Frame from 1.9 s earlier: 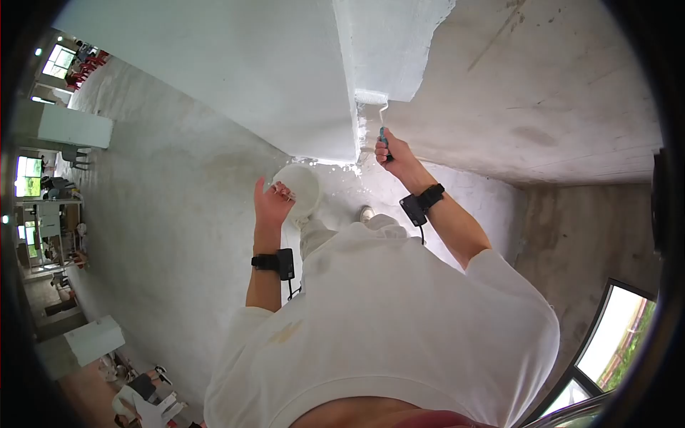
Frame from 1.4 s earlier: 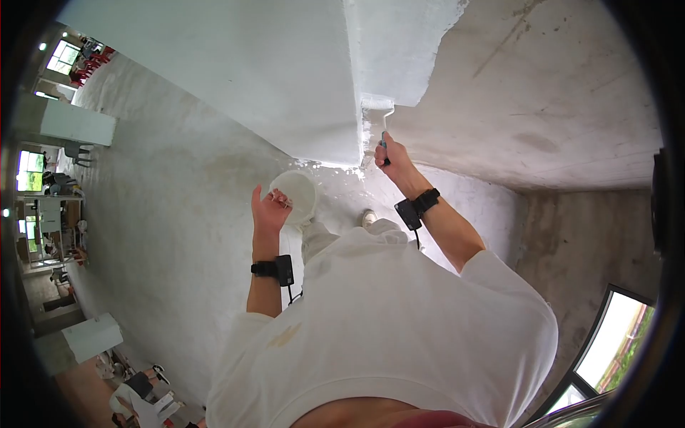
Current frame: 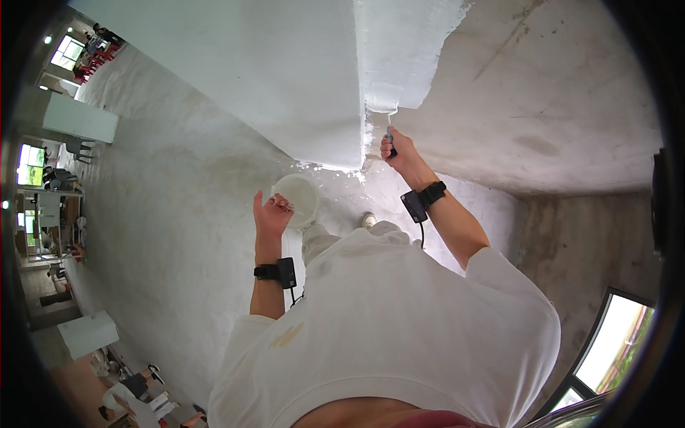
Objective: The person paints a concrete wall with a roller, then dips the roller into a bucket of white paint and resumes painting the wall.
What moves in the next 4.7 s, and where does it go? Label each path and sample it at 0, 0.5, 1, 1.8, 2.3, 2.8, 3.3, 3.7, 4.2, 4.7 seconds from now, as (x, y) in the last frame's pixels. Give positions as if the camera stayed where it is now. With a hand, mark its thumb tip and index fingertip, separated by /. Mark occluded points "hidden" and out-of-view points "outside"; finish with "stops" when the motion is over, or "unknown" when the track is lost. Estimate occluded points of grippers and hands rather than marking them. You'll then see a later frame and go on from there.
paint roller with blue handle: (390, 124) (411, 129) (409, 133) (408, 126) (385, 130) (388, 126) (385, 132) (387, 133) (383, 135) (387, 127)
right hand: (391, 126)/(388, 137) (414, 137)/(411, 149) (409, 135)/(408, 145) (409, 130)/(408, 141) (384, 130)/(386, 139) (390, 131)/(391, 141) (386, 132)/(387, 141) (387, 132)/(387, 140) (382, 135)/(382, 143) (389, 125)/(392, 130)

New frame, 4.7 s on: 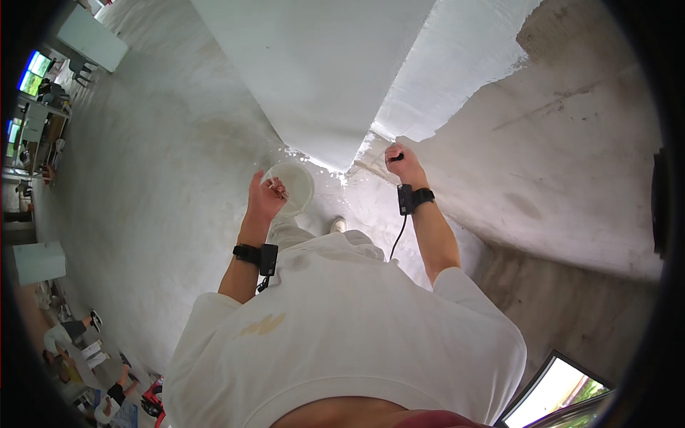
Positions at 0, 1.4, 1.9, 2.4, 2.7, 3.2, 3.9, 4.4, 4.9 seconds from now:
paint roller with blue handle: (394, 143) (392, 142) (392, 148) (391, 148) (390, 149) (388, 147) (394, 142) (392, 150) (415, 170)
right hand: (396, 142)/(398, 147) (390, 140)/(394, 142) (391, 143)/(391, 149) (391, 146)/(391, 152) (389, 146)/(389, 151) (387, 143)/(387, 148) (393, 138)/(393, 142) (391, 146)/(391, 150) (416, 172)/(414, 181)

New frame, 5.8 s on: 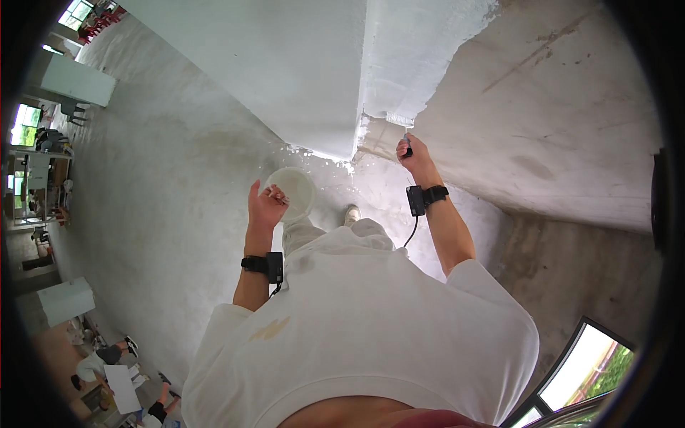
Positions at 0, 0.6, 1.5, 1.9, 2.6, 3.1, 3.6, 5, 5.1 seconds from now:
paint roller with blue handle: (407, 133) (408, 131) (396, 143) (395, 145) (390, 139) stops
small white paint bucket: (290, 194) (292, 184) (324, 178) (329, 189) (327, 189) (324, 189) stops
left hand: (260, 180)/(272, 188) (263, 172)/(275, 179) (310, 173)/(316, 177) (317, 180)/(321, 184) (316, 179)/(320, 183) (313, 178)/(318, 183) stops
right hand: (407, 133)/(406, 140) (409, 132)/(409, 140) (392, 165)/(385, 167) (391, 162)/(386, 164) (387, 156)/(383, 160) (385, 155)/(382, 159) (382, 154)/(379, 159) (398, 152)/(401, 150) (398, 152)/(401, 150)

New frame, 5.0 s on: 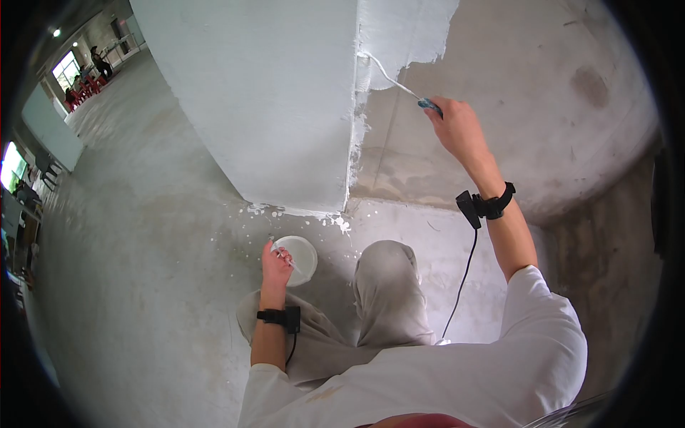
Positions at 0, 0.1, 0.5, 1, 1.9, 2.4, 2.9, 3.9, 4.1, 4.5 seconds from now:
paint roller with blue handle: (398, 85) (399, 86) (398, 88) (395, 93) (398, 103) (422, 112) (412, 111) (417, 121) (396, 119) (414, 126)
right hand: (432, 110)/(435, 108) (431, 113)/(435, 110) (433, 114)/(437, 114) (429, 121)/(433, 120) (429, 134)/(432, 131) (450, 142)/(453, 139) (443, 140)/(445, 135) (445, 148)/(448, 142) (428, 145)/(430, 141) (444, 152)/(446, 148)

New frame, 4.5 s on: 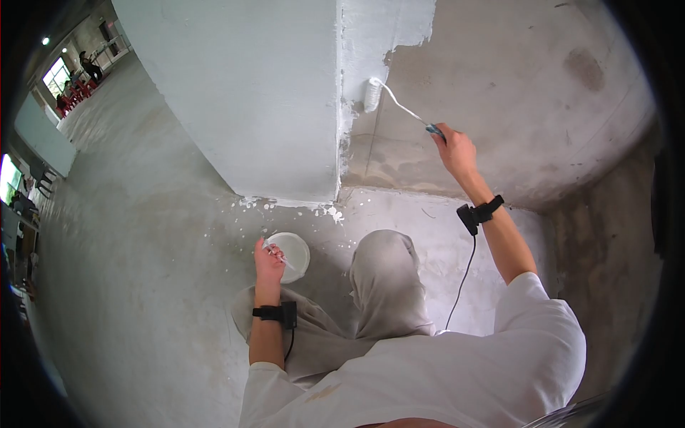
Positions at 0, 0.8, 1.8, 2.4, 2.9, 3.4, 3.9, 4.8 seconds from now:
paint roller with blue handle: (405, 108) (398, 113) (404, 125) (396, 129) (375, 131) (399, 138) (383, 139) (391, 147)
right hand: (437, 135)/(439, 130) (430, 141)/(432, 135) (431, 152)/(438, 152) (423, 154)/(430, 155) (404, 154)/(412, 154) (425, 162)/(433, 162) (408, 161)/(417, 161) (415, 169)/(423, 169)

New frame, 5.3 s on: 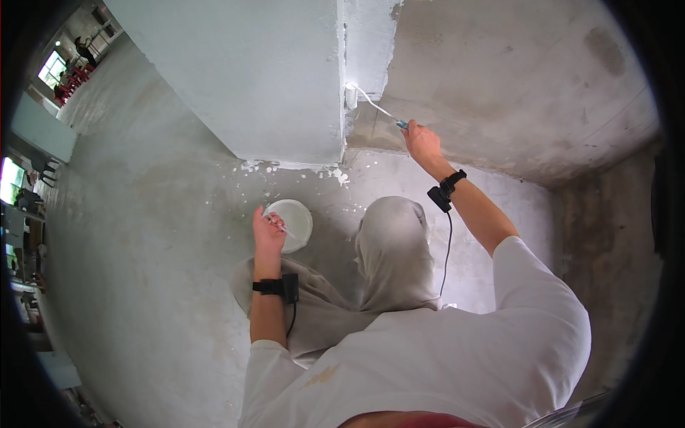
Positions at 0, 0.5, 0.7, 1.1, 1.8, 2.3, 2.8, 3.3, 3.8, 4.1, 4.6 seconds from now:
paint roller with blue handle: (378, 107) (402, 116) (388, 114) (392, 118) (392, 120) (383, 119) (381, 118) (371, 118) (391, 123) (394, 124) (371, 124)
right hand: (404, 131)/(413, 130) (424, 140)/(433, 141) (413, 137)/(422, 136) (416, 141)/(425, 141) (415, 143)/(424, 144) (405, 140)/(414, 142) (405, 139)/(414, 142) (394, 138)/(403, 139) (414, 143)/(422, 146) (415, 145)/(423, 147) (393, 142)/(402, 143)

